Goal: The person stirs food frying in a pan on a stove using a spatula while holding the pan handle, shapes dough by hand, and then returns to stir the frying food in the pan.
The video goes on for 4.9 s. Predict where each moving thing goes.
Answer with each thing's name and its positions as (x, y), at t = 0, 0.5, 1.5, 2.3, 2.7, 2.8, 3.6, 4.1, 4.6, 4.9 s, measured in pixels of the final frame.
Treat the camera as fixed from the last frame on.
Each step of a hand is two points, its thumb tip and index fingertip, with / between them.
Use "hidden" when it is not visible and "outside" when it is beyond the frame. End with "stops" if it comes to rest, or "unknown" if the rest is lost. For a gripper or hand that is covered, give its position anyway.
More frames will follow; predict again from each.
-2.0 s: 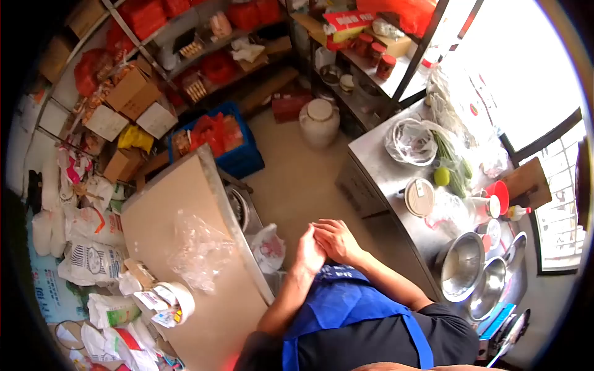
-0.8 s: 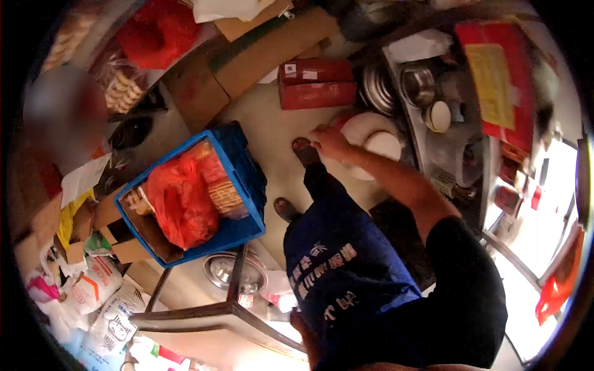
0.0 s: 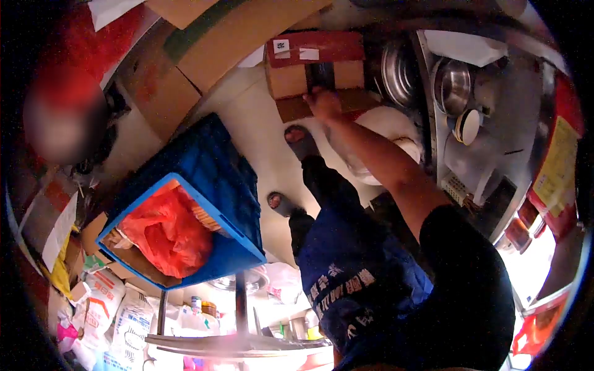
red cardboard box: (317, 74) (320, 70) (304, 67) (308, 79) stops
small piece of white dough: hidden hidden hidden (322, 308) (314, 363) outside (359, 363) outside outside outside
left hand: (284, 313)/(285, 314) (287, 311)/(288, 312) (311, 313)/(312, 313) (320, 308)/(321, 306) (310, 367)/(308, 359) outside/(310, 368) (370, 360)/(362, 354) outside outside outside/(329, 370)
right hand: (302, 96)/(313, 96) (296, 100)/(291, 91) (331, 89)/(328, 84) (325, 253)/(325, 245) outside outside (358, 365)/(355, 362) outside outside outside

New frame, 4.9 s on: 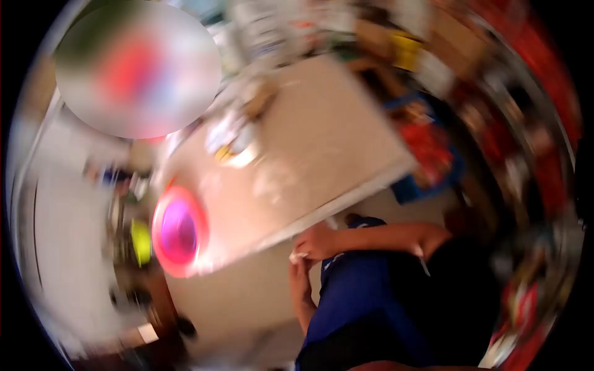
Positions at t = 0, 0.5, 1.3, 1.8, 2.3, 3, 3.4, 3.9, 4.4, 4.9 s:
small piece of white dough: (297, 257) (286, 329) (193, 314) (161, 303) hidden hidden hidden (109, 199) hidden hidden
left hand: (298, 257)/(301, 249) (272, 332)/(287, 323) (214, 325)/(223, 326) (199, 328)/(201, 327) (138, 294)/(142, 289) (118, 233)/(125, 228) (110, 214)/(118, 210) (104, 201)/(103, 200) (110, 207)/(110, 207) (117, 238)/(118, 240)
right hand: (305, 257)/(298, 254) (284, 316)/(275, 320) (194, 314)/(190, 316) (160, 302)/(160, 303) (137, 299)/(134, 296) (117, 233)/(121, 235) (118, 206)/(120, 208) (112, 195)/(113, 200) (110, 203)/(110, 208) (113, 221)/(114, 223)

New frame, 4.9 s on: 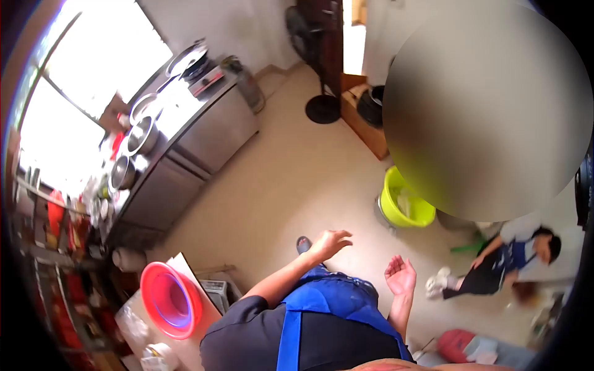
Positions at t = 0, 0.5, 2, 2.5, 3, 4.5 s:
long metal spatula: (193, 51) (193, 51) (187, 57) (190, 55) (192, 63) (196, 54)
left hand: (349, 242)/(348, 236) (235, 198)/(239, 203) (190, 224)/(191, 223) (193, 222)/(194, 221) (185, 218)/(188, 217) (186, 220)/(188, 219)
right hand: (408, 256)/(399, 255) (263, 167)/(255, 174) (186, 56)/(187, 58) (187, 49)/(189, 50) (188, 64)/(191, 65) (194, 55)/(193, 58)

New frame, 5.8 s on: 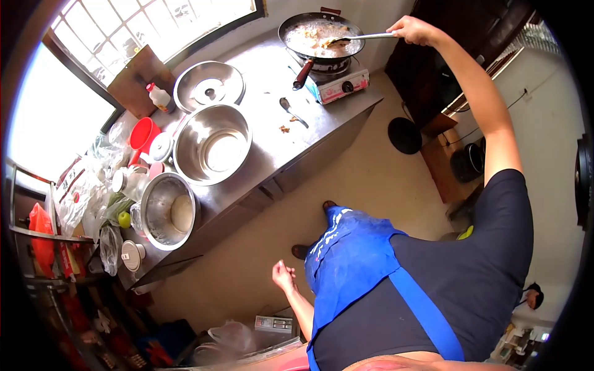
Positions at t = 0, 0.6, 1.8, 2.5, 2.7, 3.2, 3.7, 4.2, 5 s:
long metal spatula: (362, 37) (359, 43) (335, 50) (358, 40) (360, 38) (357, 26) (338, 28) (332, 35) (358, 32)
left hand: (281, 261)/(284, 262) (311, 80)/(284, 81) (309, 79)/(299, 81) (307, 80)/(296, 77) (308, 79)/(299, 80) (314, 78)/(305, 82) stops
right hand: (393, 34)/(389, 33) (388, 36)/(381, 37) (349, 63)/(347, 62) (378, 46)/(380, 50) (382, 43)/(386, 48) (376, 35)/(375, 41) (354, 35)/(352, 40) (352, 41)/(351, 43) (393, 24)/(387, 25)

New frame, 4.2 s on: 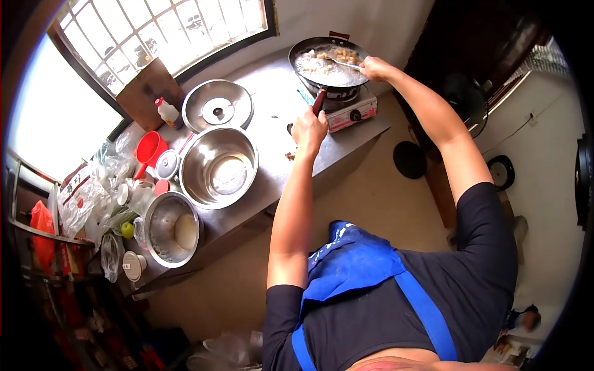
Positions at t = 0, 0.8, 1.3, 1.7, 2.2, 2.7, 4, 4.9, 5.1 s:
long metal spatula: (343, 63) (370, 64) (338, 80) (326, 80) (339, 73) (364, 68) (370, 77) (370, 45) (369, 45)
right hand: (363, 71)/(362, 72) (406, 58)/(399, 58) (361, 86)/(360, 86) (343, 100)/(344, 99) (357, 86)/(354, 90) (388, 77)/(384, 82) (385, 82)/(384, 88) (401, 38)/(400, 33) (400, 32)/(396, 27)

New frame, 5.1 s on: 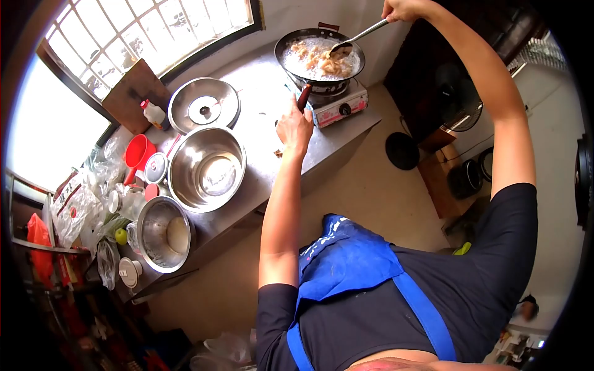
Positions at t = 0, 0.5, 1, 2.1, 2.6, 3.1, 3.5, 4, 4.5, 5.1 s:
long metal spatula: (357, 37) (358, 57) (349, 71) (357, 71) (371, 60) (362, 45) (352, 49) (345, 58) (360, 54) (362, 51)
left hand: (307, 108)/(295, 105) (307, 110)/(298, 108) (307, 111)/(299, 109) (310, 111)/(300, 107) (315, 110)/(305, 110) stops
right hand: (390, 23)/(387, 18) (384, 42)/(382, 40) (376, 80)/(379, 82) (377, 85)/(376, 80) (394, 69)/(388, 71) (384, 57)/(381, 58) (372, 59)/(369, 55) (363, 68)/(359, 65) (384, 68)/(379, 63) (384, 61)/(380, 56)

